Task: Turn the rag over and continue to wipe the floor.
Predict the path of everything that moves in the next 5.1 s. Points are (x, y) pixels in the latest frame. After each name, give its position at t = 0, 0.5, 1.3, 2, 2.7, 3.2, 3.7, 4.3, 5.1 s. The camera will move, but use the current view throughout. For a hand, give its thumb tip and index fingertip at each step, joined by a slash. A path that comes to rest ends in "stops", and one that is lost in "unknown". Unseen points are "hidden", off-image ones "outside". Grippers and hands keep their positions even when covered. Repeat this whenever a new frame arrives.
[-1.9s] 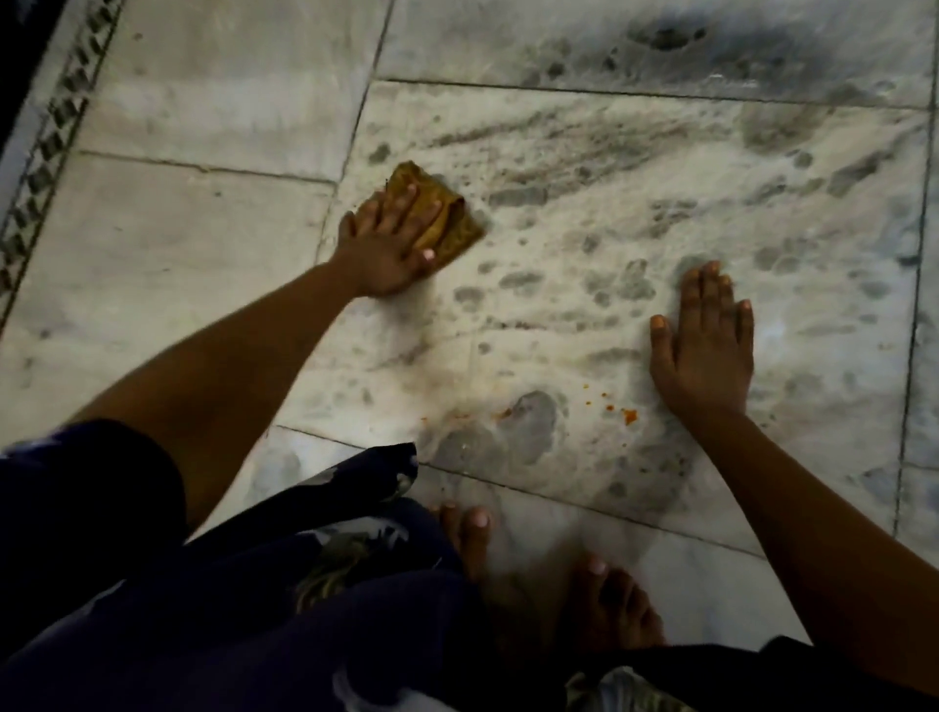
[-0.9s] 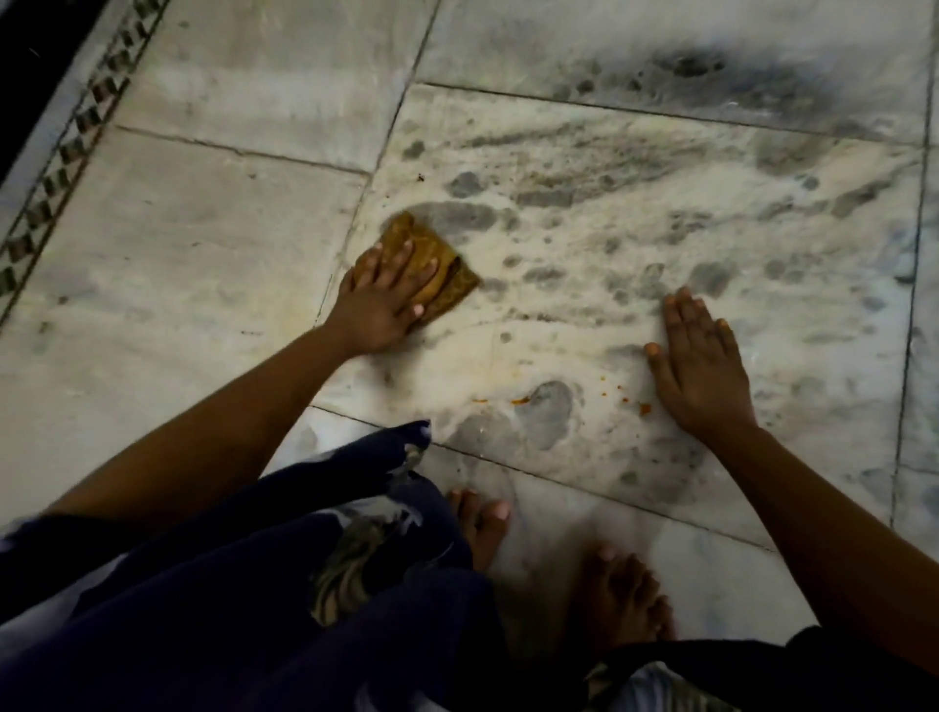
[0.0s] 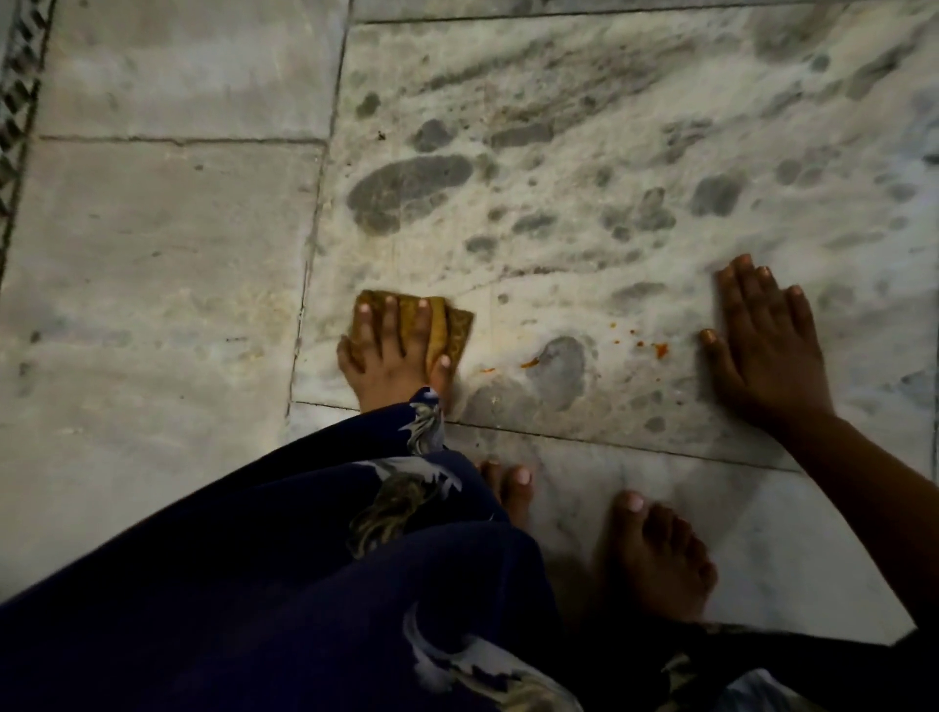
mustard-yellow patterned rag: (417, 336) (447, 324) (650, 346) (613, 376) (590, 329) (659, 380) (624, 384) (405, 326) (382, 234)
left hand: (445, 356)/(419, 306) (450, 339)/(457, 290) (662, 392)/(696, 353) (616, 408)/(649, 382) (601, 364)/(628, 329) (661, 423)/(688, 397) (619, 424)/(657, 410) (422, 346)/(420, 300) (398, 237)/(386, 200)
right hand: (707, 329)/(726, 271) (710, 328)/(732, 271) (779, 334)/(811, 286) (754, 327)/(789, 276) (758, 329)/(792, 275) (776, 326)/(794, 276) (771, 325)/(796, 273) (734, 324)/(761, 268) (688, 312)/(710, 258)

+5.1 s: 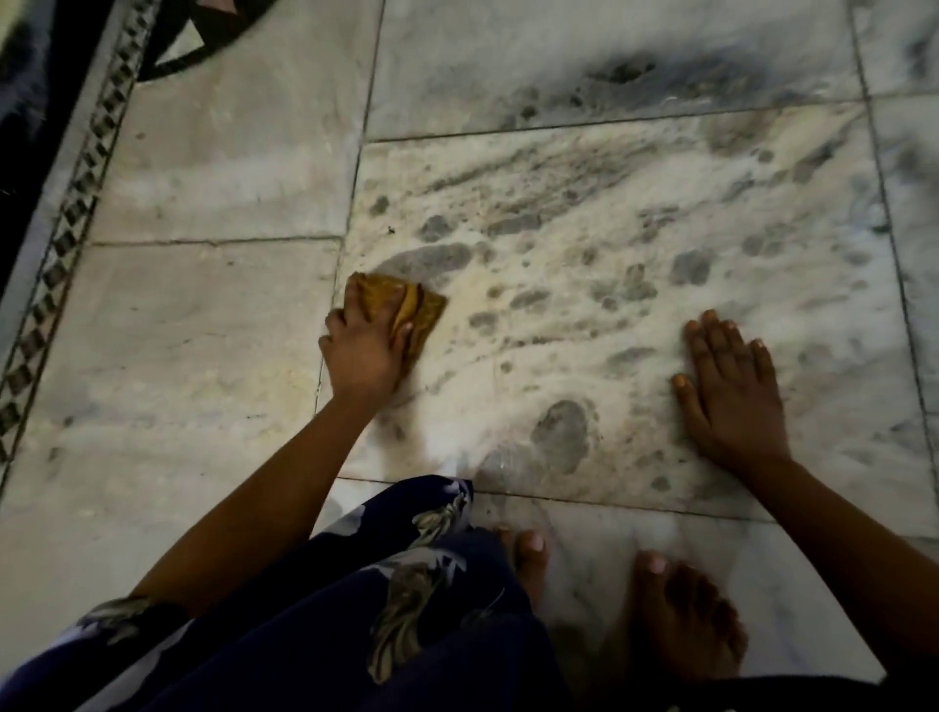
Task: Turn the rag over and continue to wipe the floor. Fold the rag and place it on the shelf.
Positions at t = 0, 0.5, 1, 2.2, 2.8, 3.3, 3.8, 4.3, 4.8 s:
mustard-yellow patterned rag: (393, 316) (484, 330) (526, 163) hidden hidden hidden hidden hidden hidden
left hand: (407, 318)/(396, 286) (465, 290)/(467, 248) (519, 103)/(526, 70) unknown
right hand: (677, 374)/(691, 324) (647, 310)/(654, 263) (664, 142)/(672, 110) unknown

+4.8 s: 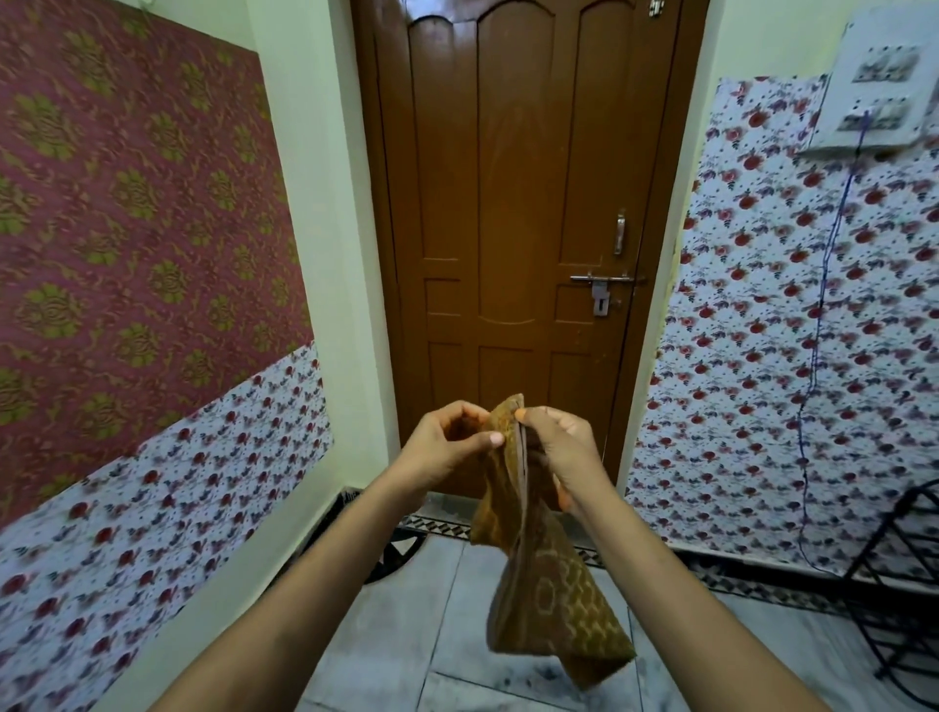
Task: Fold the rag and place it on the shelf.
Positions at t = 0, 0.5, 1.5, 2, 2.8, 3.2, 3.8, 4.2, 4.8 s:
mustard-yellow patterned rag: (538, 551) (467, 506) (586, 549) (561, 521) (566, 555) (568, 450) (528, 434) (530, 420) (552, 481)
left hand: (503, 437)/(496, 428) (475, 369)/(485, 336) (615, 473)/(595, 452) (549, 495)/(531, 461) (534, 478)/(542, 468) (510, 365)/(531, 338) (531, 302)/(530, 282) (524, 295)/(521, 269) (463, 369)/(465, 358)
right hand: (515, 413)/(505, 422) (610, 419)/(605, 407) (624, 395)/(619, 373) (632, 355)/(630, 336) (724, 370)/(726, 357) (716, 409)/(715, 398) (552, 484)/(558, 479) (575, 437)/(577, 446) (645, 411)/(643, 396)

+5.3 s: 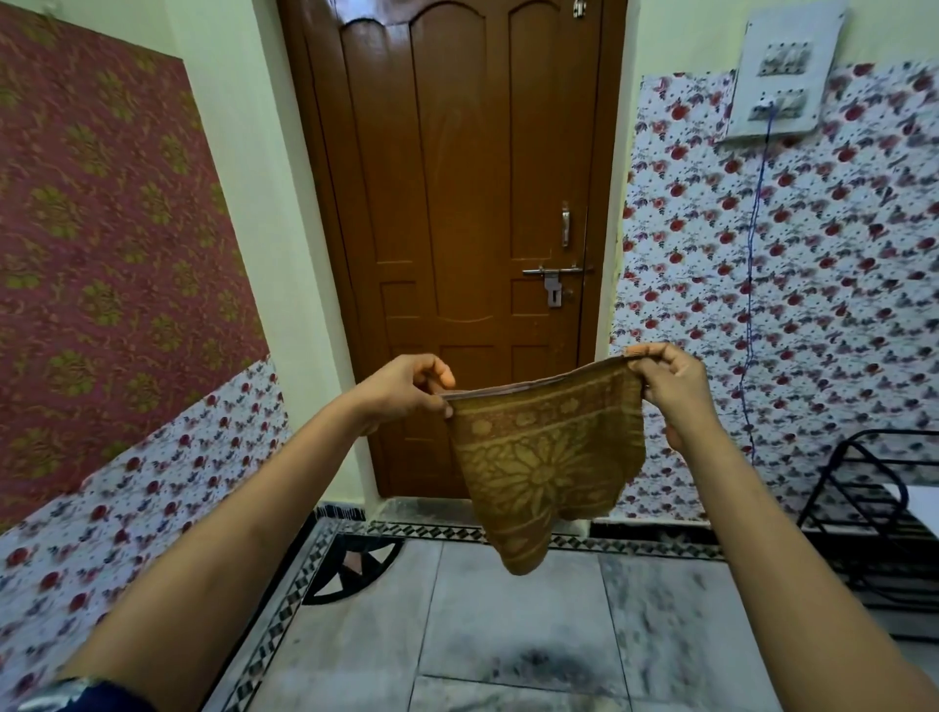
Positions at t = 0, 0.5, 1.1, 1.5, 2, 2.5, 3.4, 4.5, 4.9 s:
mustard-yellow patterned rag: (544, 455) (515, 453) (556, 473) (551, 484) (504, 461) (505, 519) (482, 496) (494, 487) (450, 459)
left hand: (450, 410)/(456, 389) (450, 378)/(433, 365) (470, 452)/(474, 439) (470, 444)/(474, 435) (426, 374)/(407, 371) (503, 420)/(499, 408) (430, 397)/(443, 380) (460, 427)/(450, 405) (501, 363)/(510, 354)
right hand: (630, 361)/(625, 353) (621, 371)/(640, 350) (625, 375)/(641, 358) (630, 376)/(645, 360) (584, 390)/(601, 383) (519, 424)/(532, 411) (494, 422)/(501, 384) (448, 398)/(454, 384) (481, 440)/(481, 411)

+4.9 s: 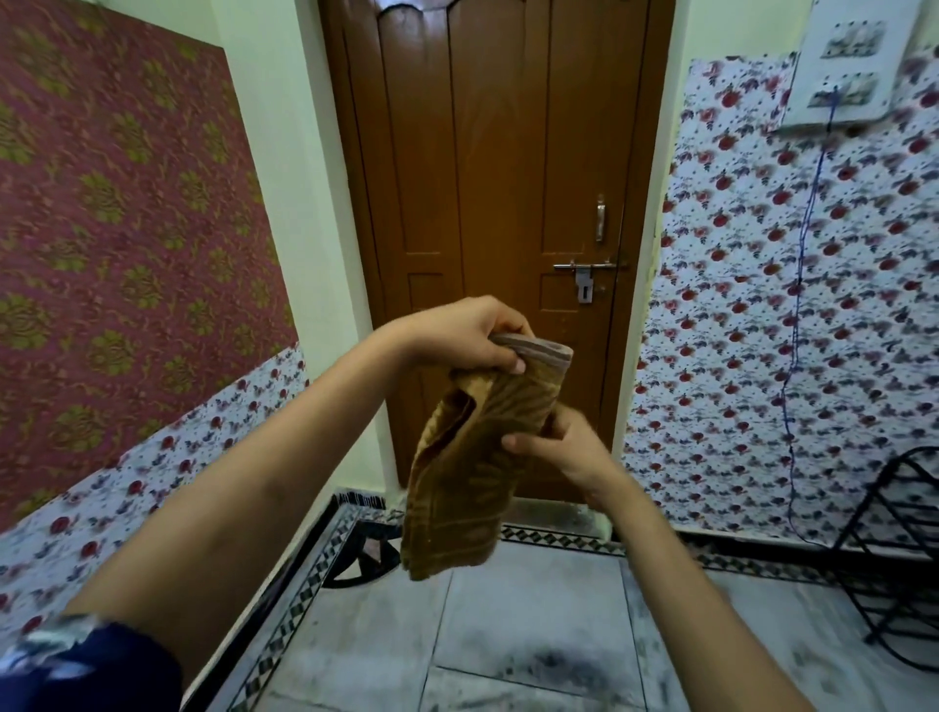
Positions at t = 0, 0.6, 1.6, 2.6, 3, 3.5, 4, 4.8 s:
mustard-yellow patterned rag: (472, 458) (474, 443) (501, 461) (547, 583) (743, 578) outside outside outside
left hand: (530, 360)/(539, 351) (398, 364)/(402, 374) (462, 446)/(471, 445) (513, 560)/(519, 555) (707, 553)/(707, 550) outside outside outside
right hand: (505, 439)/(506, 410) (550, 448)/(539, 453) (549, 464)/(513, 479) (576, 574)/(570, 568) (776, 568)/(764, 564) outside outside outside

